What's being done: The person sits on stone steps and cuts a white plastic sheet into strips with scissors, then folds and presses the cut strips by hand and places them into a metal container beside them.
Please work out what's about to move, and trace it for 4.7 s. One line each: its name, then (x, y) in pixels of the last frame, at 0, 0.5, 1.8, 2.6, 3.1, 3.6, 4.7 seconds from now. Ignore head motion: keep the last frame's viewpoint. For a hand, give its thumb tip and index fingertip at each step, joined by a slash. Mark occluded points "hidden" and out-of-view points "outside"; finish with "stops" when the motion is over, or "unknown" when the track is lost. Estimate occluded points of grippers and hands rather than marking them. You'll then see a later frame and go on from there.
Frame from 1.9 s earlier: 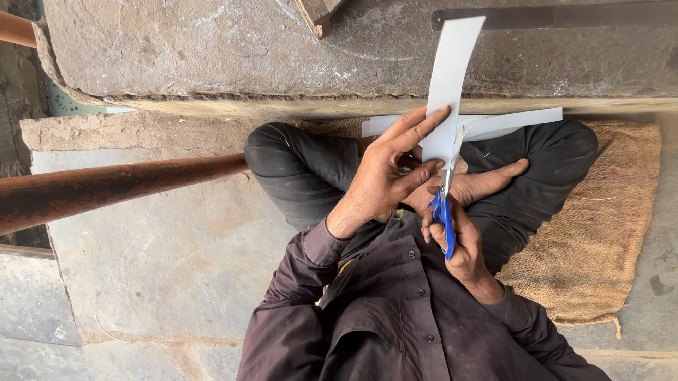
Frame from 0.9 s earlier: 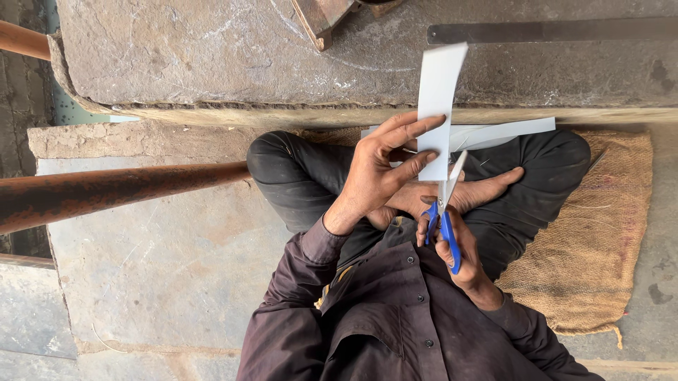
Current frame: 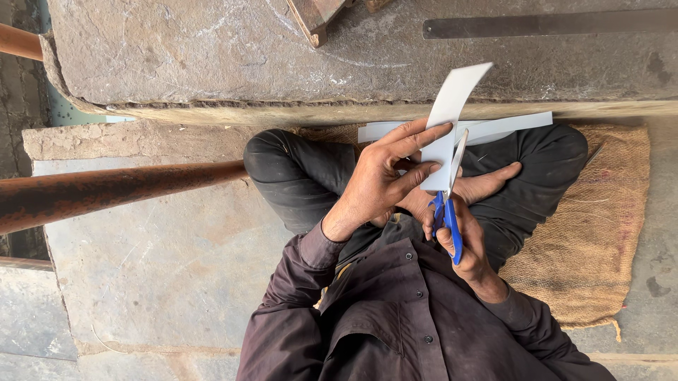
white plastic strip: (443, 125) (444, 126) (448, 131) (451, 140) (455, 148) stops
blue-handled scissors: (446, 199) (447, 199) (448, 200) (455, 203) (462, 201) (464, 199) (459, 195)
left hand: (432, 171)/(447, 126) (435, 173)/(451, 128) (437, 177)/(454, 128) (437, 173)/(453, 132) (441, 178)/(458, 139) (442, 178)/(458, 138) (447, 162)/(459, 121)
right hand: (443, 230)/(431, 194) (440, 228)/(431, 202) (438, 228)/(431, 216) (446, 229)/(435, 203) (444, 222)/(440, 194) (445, 219)/(440, 194) (440, 219)/(437, 198)

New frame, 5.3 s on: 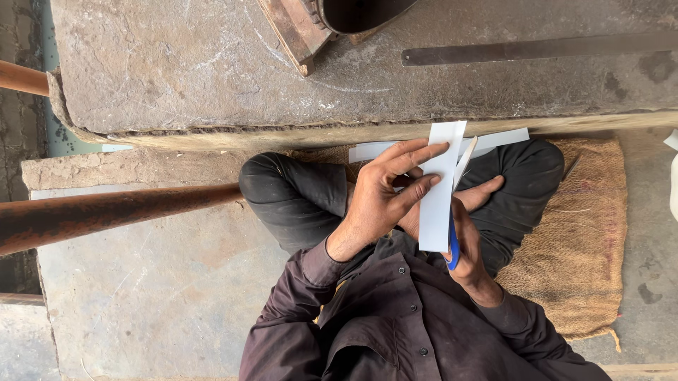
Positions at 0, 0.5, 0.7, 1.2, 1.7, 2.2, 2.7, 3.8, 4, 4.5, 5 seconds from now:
white plastic strip: (439, 186) (440, 190) (440, 189) (438, 189) (440, 193) (440, 193) (439, 194) (443, 203) (438, 201) (414, 164) (423, 183)
blue-handled scissors: (452, 210) (455, 209) (455, 208) (454, 211) (455, 210) (455, 210) (455, 209) (459, 201) (516, 184) (555, 229) (557, 226)
left hand: (435, 184)/(444, 148) (437, 188)/(446, 152) (437, 187)/(446, 152) (436, 186)/(444, 152) (437, 190)/(446, 154) (435, 190)/(444, 155) (434, 190)/(445, 154) (440, 198)/(449, 163) (433, 194)/(443, 159) (408, 158)/(386, 99) (419, 175)/(409, 121)
right hand: (443, 240)/(440, 200) (446, 240)/(444, 197) (445, 238)/(443, 198) (445, 240)/(445, 203) (449, 245)/(443, 206) (449, 240)/(445, 202) (449, 243)/(449, 200) (447, 226)/(442, 203) (488, 206)/(500, 184) (551, 233)/(558, 226) (441, 158)/(446, 134)

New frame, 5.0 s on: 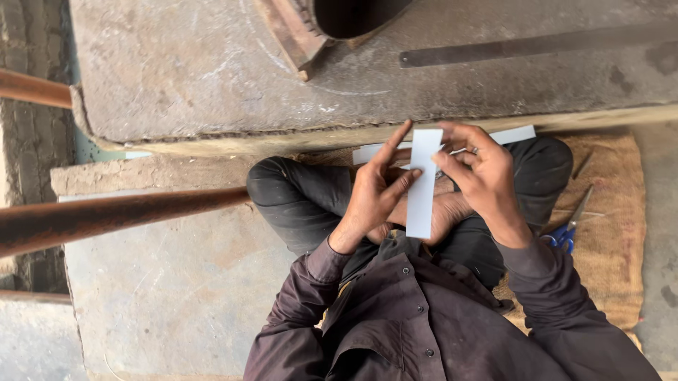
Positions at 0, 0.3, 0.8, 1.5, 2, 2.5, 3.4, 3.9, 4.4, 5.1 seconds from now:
white plastic strip: (423, 183) (419, 200) (414, 208) (415, 207) (419, 214) (423, 217) (421, 213) (425, 218) (471, 160) (438, 178)
left hand: (418, 175)/(407, 121) (415, 171)/(417, 157) (414, 174)/(413, 159) (414, 175)/(415, 159) (418, 175)/(417, 162) (420, 174)/(418, 164) (418, 174)/(416, 166) (413, 174)/(418, 171) (384, 167)/(387, 151) (411, 174)/(416, 157)
right hand: (440, 157)/(445, 133) (431, 167)/(432, 161) (424, 176)/(424, 164) (427, 175)/(430, 164) (431, 177)/(434, 165) (432, 174)/(436, 165) (434, 178)/(435, 164) (435, 183)/(436, 171) (498, 166)/(500, 160) (453, 147)/(457, 138)

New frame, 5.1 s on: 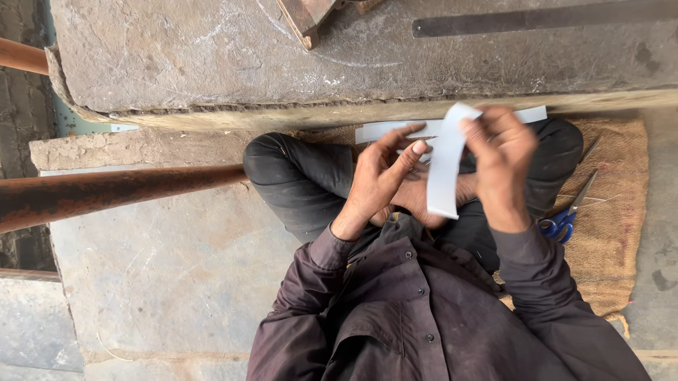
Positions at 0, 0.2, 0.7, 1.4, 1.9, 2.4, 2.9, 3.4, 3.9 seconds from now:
white plastic strip: (447, 159) (467, 129) (462, 128) (447, 195) (441, 195) (444, 196) (434, 193) (435, 205) (436, 193)
left hand: (420, 154)/(425, 137) (428, 175)/(437, 152) (446, 182)/(445, 155) (433, 162)/(435, 144) (432, 161)/(432, 149) (434, 167)/(434, 152) stops
right hand: (465, 126)/(469, 117) (499, 92)/(508, 85) (490, 97)/(498, 89) (451, 152)/(455, 148) (450, 159)/(452, 149) (448, 161)/(454, 155) stops

